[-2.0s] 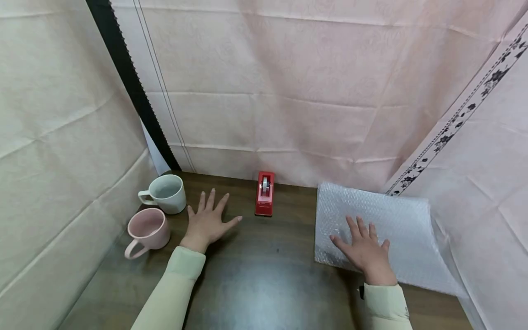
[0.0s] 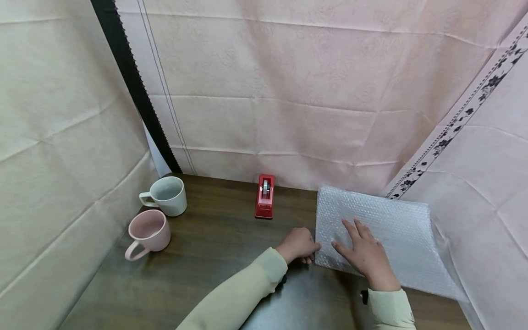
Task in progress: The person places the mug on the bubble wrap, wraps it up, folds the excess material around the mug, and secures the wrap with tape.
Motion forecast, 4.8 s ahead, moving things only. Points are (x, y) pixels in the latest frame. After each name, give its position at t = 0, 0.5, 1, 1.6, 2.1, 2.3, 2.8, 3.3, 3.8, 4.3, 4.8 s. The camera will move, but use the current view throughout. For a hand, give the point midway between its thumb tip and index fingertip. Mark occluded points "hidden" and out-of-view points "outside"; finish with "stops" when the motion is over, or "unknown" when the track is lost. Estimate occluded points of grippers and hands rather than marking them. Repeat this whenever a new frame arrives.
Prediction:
bubble wrap sheet: (379, 237) (379, 237) (378, 238) (383, 241) (333, 238) (313, 242) (277, 252) (261, 264) (262, 270) stops
left hand: (315, 252) (318, 252) (325, 244) (327, 236) (274, 249) (251, 257) (202, 278) (182, 291) (180, 292) (177, 295) (199, 272)
right hand: (337, 232) (340, 234) (342, 233) (358, 233) (361, 239) (358, 242) (352, 246) (349, 252) (358, 249) (355, 248) (308, 269)

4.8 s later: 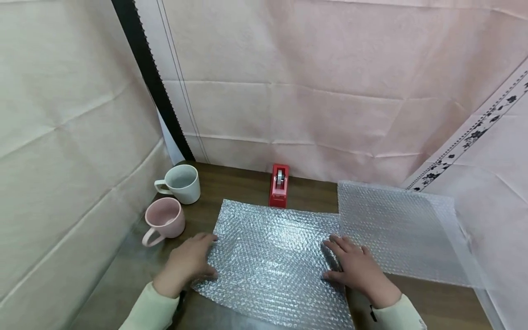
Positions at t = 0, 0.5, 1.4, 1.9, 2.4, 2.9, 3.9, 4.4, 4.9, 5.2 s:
pink mug: (165, 219) (165, 219) (165, 219) (167, 218) (166, 217) (166, 217) (165, 214) (225, 213) (277, 241) (280, 241)
left hand: (215, 259) (225, 254) (195, 228) (157, 216) (160, 227) (156, 232) (166, 211) (227, 215) (277, 243) (279, 244)

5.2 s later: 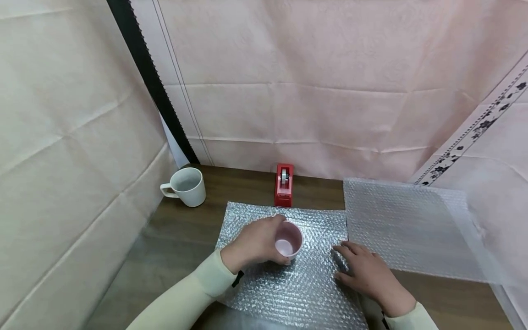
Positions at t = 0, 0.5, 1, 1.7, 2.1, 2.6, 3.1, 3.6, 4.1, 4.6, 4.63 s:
right hand: (332, 263) (335, 259) (340, 231) (339, 223) (340, 220) (328, 217) (293, 234) (286, 251) (287, 252) (290, 242) (290, 243)

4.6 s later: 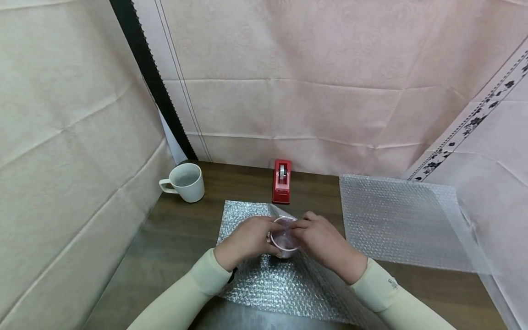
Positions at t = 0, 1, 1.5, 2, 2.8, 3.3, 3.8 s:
bubble wrap sheet: (280, 260) (280, 259) (282, 259) (290, 260) stops
left hand: (283, 243) (224, 252) (224, 264) (256, 245) (274, 232) (274, 230) (232, 198)
right hand: (289, 236) (290, 236) (289, 236) (290, 235) (286, 234) (282, 251) (284, 250)

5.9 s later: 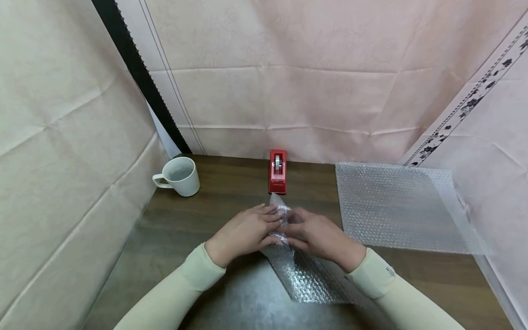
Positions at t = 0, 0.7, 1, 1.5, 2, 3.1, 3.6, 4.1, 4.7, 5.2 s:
bubble wrap sheet: (295, 252) (303, 240) (306, 236) (308, 237) (294, 233) (288, 234) stops
left hand: (282, 232) (276, 222) (282, 224) (289, 227) (285, 233) (275, 223) (272, 229) (274, 236) stops
right hand: (279, 235) (329, 238) (346, 235) (331, 234) (297, 216) (286, 217) (286, 217) (288, 218) (287, 213) (299, 241)

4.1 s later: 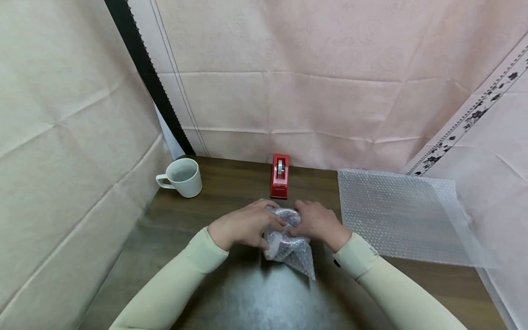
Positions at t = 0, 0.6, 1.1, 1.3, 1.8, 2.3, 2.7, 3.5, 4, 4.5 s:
left hand: (275, 240) (276, 240) (277, 241) (277, 241) (281, 245) (281, 241) (281, 244) (287, 243) (293, 247) (282, 251)
right hand: (289, 222) (288, 217) (300, 246) (294, 245) (289, 243) (287, 240) (293, 229) (292, 223) (294, 209) (297, 204)

